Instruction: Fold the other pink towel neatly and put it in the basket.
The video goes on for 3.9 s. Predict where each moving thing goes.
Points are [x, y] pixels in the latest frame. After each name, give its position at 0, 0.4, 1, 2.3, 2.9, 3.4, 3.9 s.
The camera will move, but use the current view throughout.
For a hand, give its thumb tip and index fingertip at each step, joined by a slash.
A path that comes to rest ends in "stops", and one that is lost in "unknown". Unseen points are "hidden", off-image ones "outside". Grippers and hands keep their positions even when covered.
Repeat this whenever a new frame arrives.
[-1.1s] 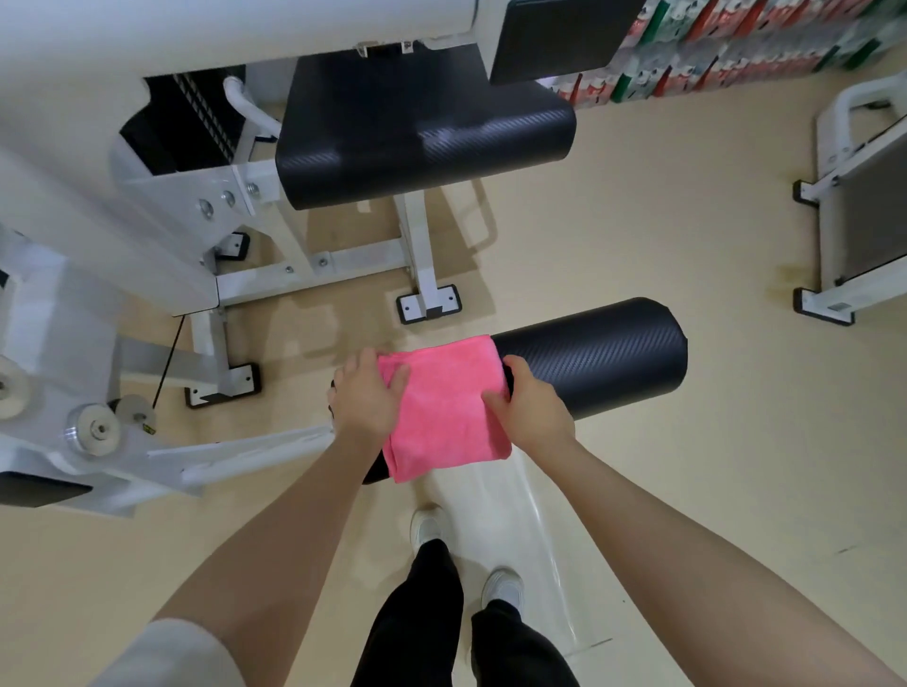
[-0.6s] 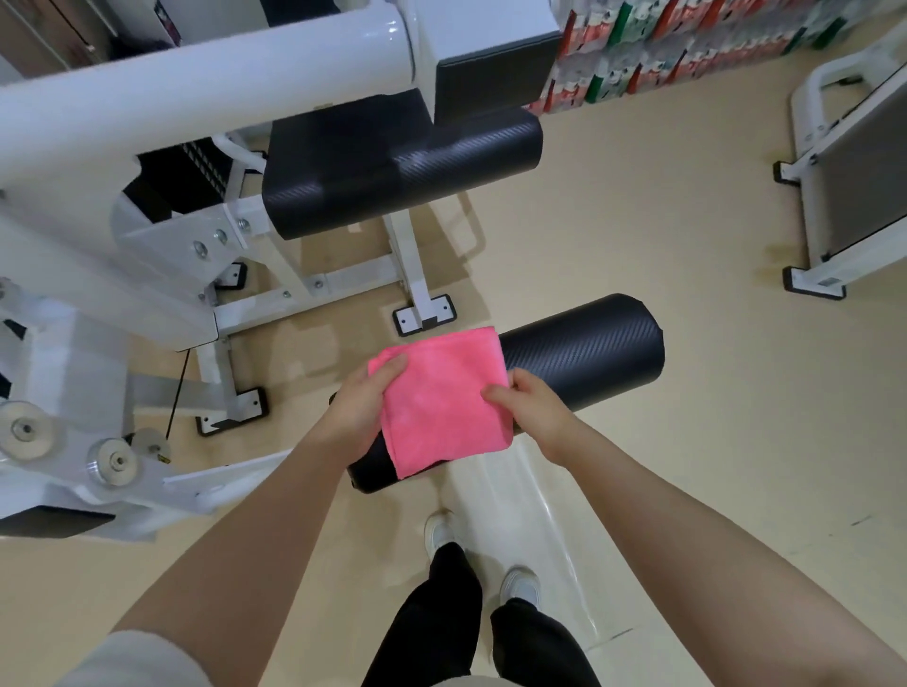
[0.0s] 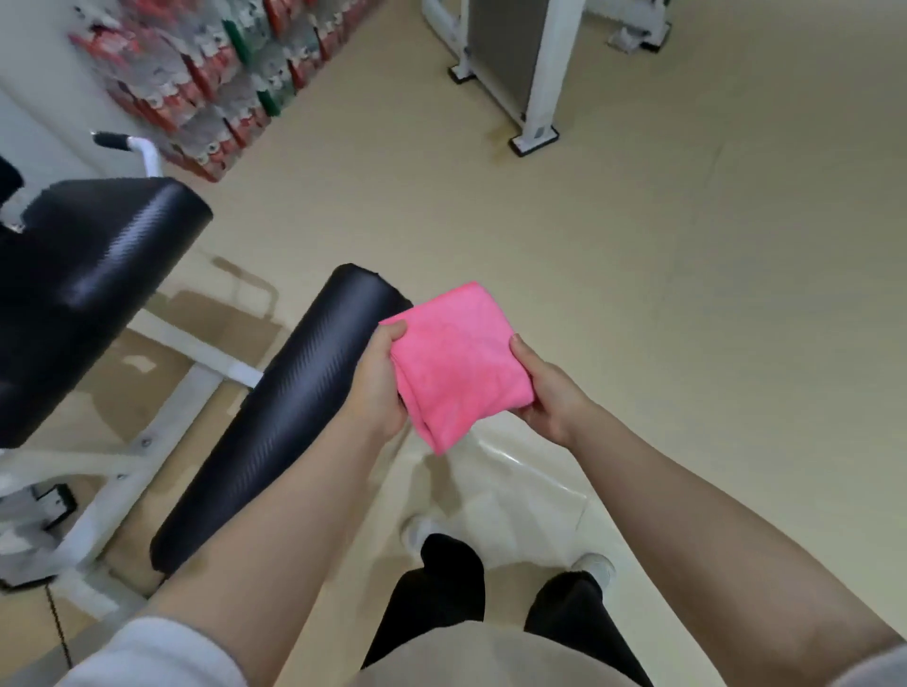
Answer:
folded pink towel: [456, 363] [850, 431] outside outside outside outside outside
left hand: [408, 323]/[443, 325] [824, 379]/[858, 388] outside outside outside outside outside
right hand: [510, 337]/[488, 354] outside/[871, 456] outside outside outside outside outside

